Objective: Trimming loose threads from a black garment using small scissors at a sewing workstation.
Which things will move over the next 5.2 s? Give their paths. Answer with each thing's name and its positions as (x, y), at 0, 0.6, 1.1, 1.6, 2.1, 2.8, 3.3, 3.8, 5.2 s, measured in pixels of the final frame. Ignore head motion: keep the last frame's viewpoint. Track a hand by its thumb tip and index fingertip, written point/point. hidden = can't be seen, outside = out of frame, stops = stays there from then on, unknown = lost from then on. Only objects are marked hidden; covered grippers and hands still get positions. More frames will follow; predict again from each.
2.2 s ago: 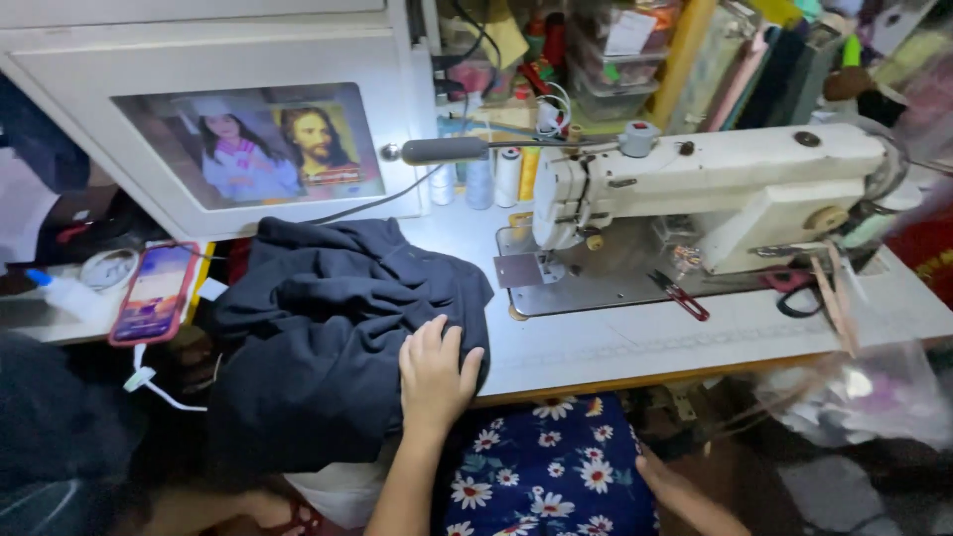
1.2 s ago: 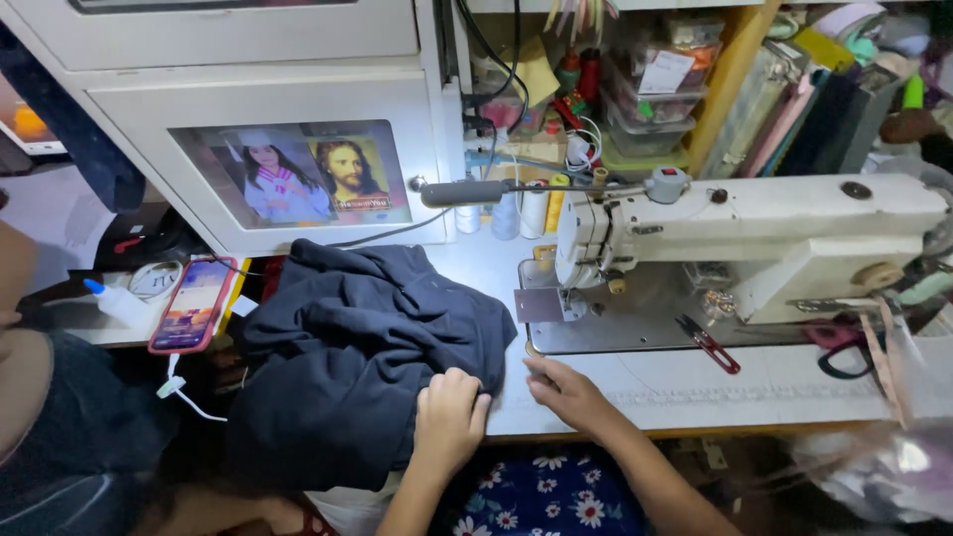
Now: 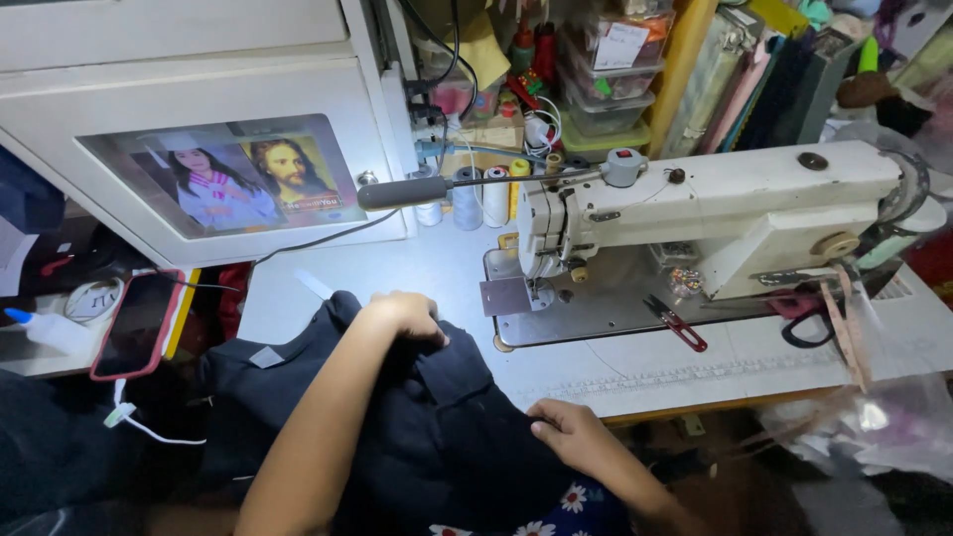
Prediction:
black garment: (395, 424) (390, 460) (307, 481) (329, 489) (489, 398) (458, 387) (441, 381) (429, 386) (442, 400)
left hand: (449, 340)/(434, 327) (420, 411)/(417, 408) (178, 515)/(178, 479) unknown
right hand: (534, 425)/(524, 421) (535, 436)/(529, 436) (503, 526)/(502, 528) (680, 516)/(652, 479) (716, 503)/(707, 474) (464, 282)/(468, 266) (476, 272)/(476, 274) (468, 275)/(468, 272) (450, 295)/(447, 290)

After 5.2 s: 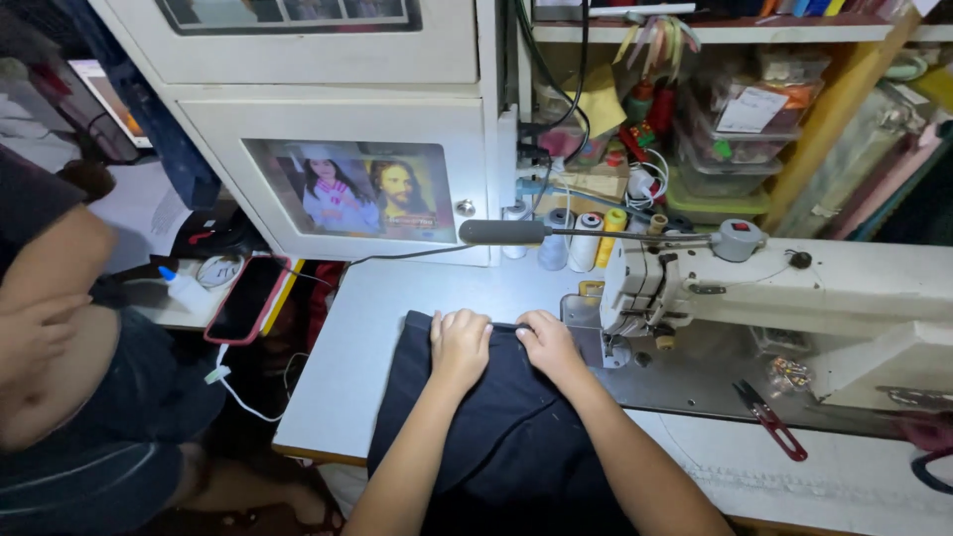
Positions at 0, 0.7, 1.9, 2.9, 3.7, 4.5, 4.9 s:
black garment: (491, 432) (505, 431) (504, 423) (502, 428) (510, 426) (504, 419) (507, 417)
left hand: (493, 328)/(490, 326) (527, 310)/(526, 316) (512, 310)/(516, 299) (510, 341)/(515, 327) (521, 330)/(526, 326) (520, 309)/(529, 296) (520, 307)/(527, 304)
right hand: (517, 330)/(515, 324) (533, 332)/(537, 309) (535, 331)/(536, 327) (540, 335)/(538, 325) (538, 335)/(540, 325) (538, 322)/(540, 318) (537, 318)/(541, 317)

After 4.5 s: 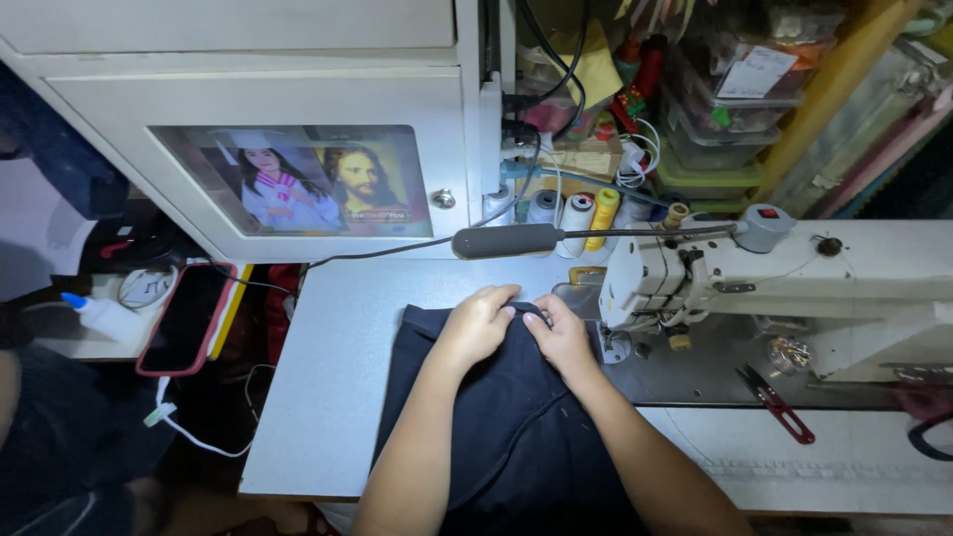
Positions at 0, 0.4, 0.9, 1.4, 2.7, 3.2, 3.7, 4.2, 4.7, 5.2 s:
black garment: (499, 424) (502, 422) (502, 428) (500, 433) (504, 439) (507, 438) (508, 434) (508, 432) (503, 438) (506, 444)
left hand: (510, 304)/(518, 288) (509, 301)/(516, 297) (511, 302)/(515, 303) (488, 307)/(485, 307) (516, 303)/(522, 304) (515, 302)/(521, 300) (508, 304)/(516, 302) (505, 307)/(508, 295) (503, 322)/(498, 320) (506, 341)/(503, 303)
right hand: (526, 313)/(529, 307) (526, 309)/(530, 306) (536, 298)/(535, 301) (531, 301)/(534, 302) (528, 312)/(528, 299) (526, 315)/(525, 308) (531, 319)/(532, 297) (532, 319)/(530, 301) (533, 324)/(531, 302) (515, 340)/(501, 327)

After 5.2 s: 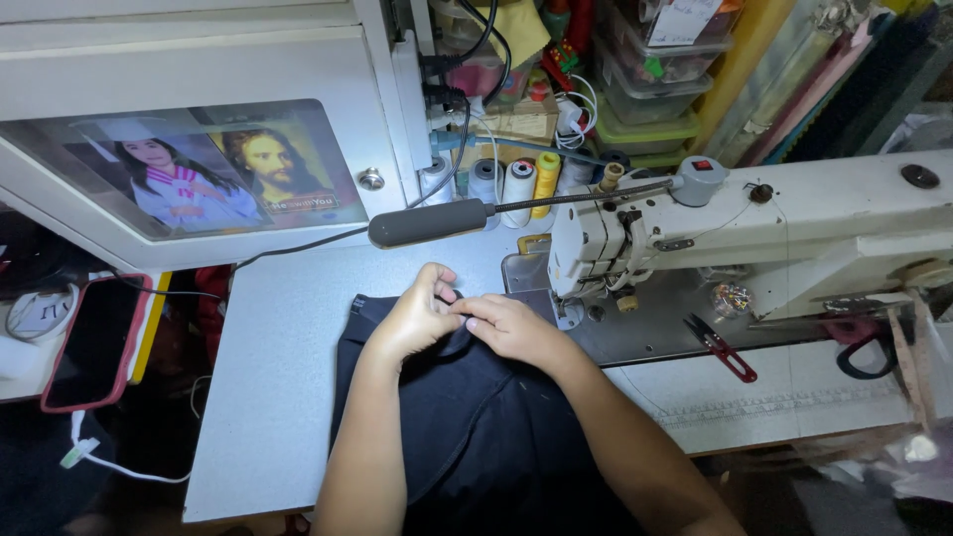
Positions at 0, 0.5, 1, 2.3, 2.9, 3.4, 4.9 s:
left hand: (458, 320)/(452, 282) (455, 306)/(465, 300) (457, 296)/(467, 294) (442, 292)/(447, 277) (447, 279)/(450, 267) (459, 317)/(466, 285) (416, 329)/(404, 305)
right hand: (467, 318)/(452, 307) (493, 321)/(499, 313) (504, 324)/(487, 293) (502, 321)/(487, 291) (499, 319)/(489, 290) (475, 382)/(447, 368) (484, 301)/(483, 296)

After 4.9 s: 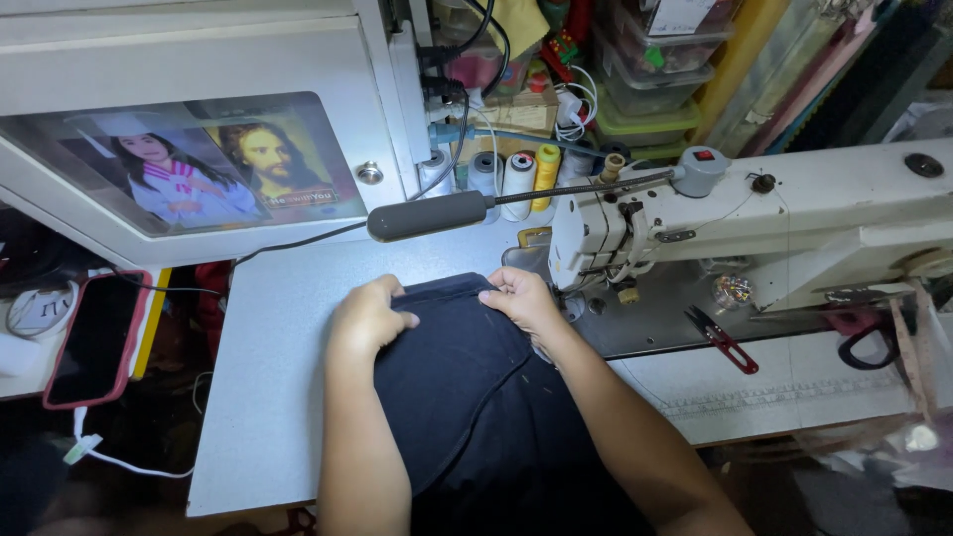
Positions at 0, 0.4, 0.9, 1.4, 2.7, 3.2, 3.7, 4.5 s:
black garment: (469, 409) (468, 410) (471, 415) (476, 445) (470, 442) (461, 417) (490, 432) (468, 416)
red-handled thread snips: (724, 341) (724, 341) (724, 341) (724, 341) (724, 341) (724, 341) (719, 340) (503, 331)
left hand: (415, 324)/(403, 299) (397, 278)/(400, 261) (461, 275)/(466, 277) (464, 276)/(466, 282) (463, 314)/(475, 300) (466, 320)/(469, 303) (465, 332)/(477, 301) (457, 329)/(473, 294)
right hand: (483, 295)/(482, 290) (485, 295)/(480, 281) (476, 292)/(469, 272) (411, 425)/(380, 377) (414, 411)/(379, 383) (526, 405)/(516, 389) (723, 354)/(719, 332) (487, 309)/(478, 331)

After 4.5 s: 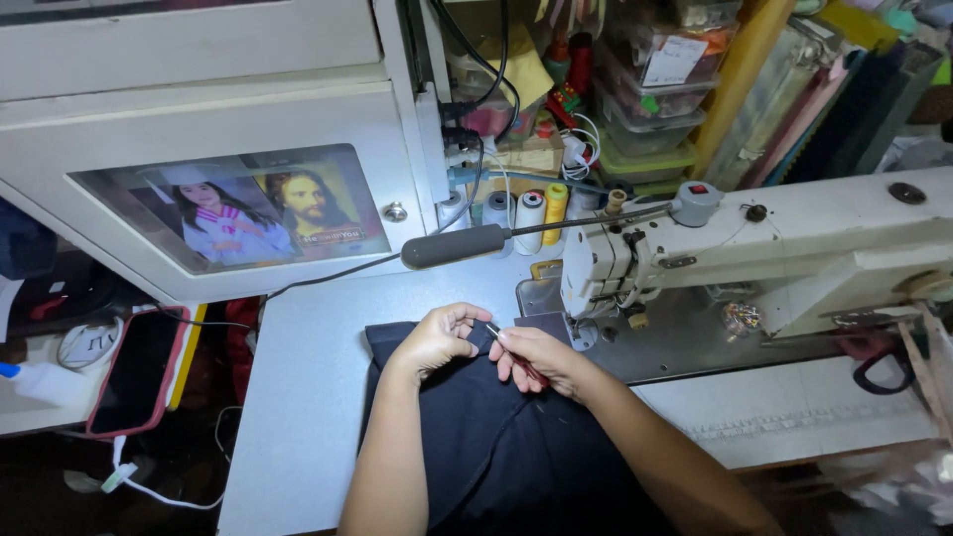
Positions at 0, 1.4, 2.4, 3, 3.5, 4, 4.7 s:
black garment: (484, 439) (484, 435) (488, 442) (510, 435) (501, 437) (501, 416) (493, 387)
red-handled thread snips: (515, 353) (515, 355) (513, 343) (611, 347) (629, 338) stops
left hand: (472, 354)/(486, 321) (476, 356)/(491, 320) (474, 350)/(490, 317) (486, 348)/(472, 340) (476, 339)/(476, 336) (472, 333)/(470, 333) (490, 343)/(496, 326)
right hand: (500, 333)/(492, 355) (505, 341)/(493, 351) (503, 333)/(492, 347) (602, 354)/(598, 341) (626, 345)/(630, 332) (629, 346)/(633, 336) (633, 344)/(633, 325)

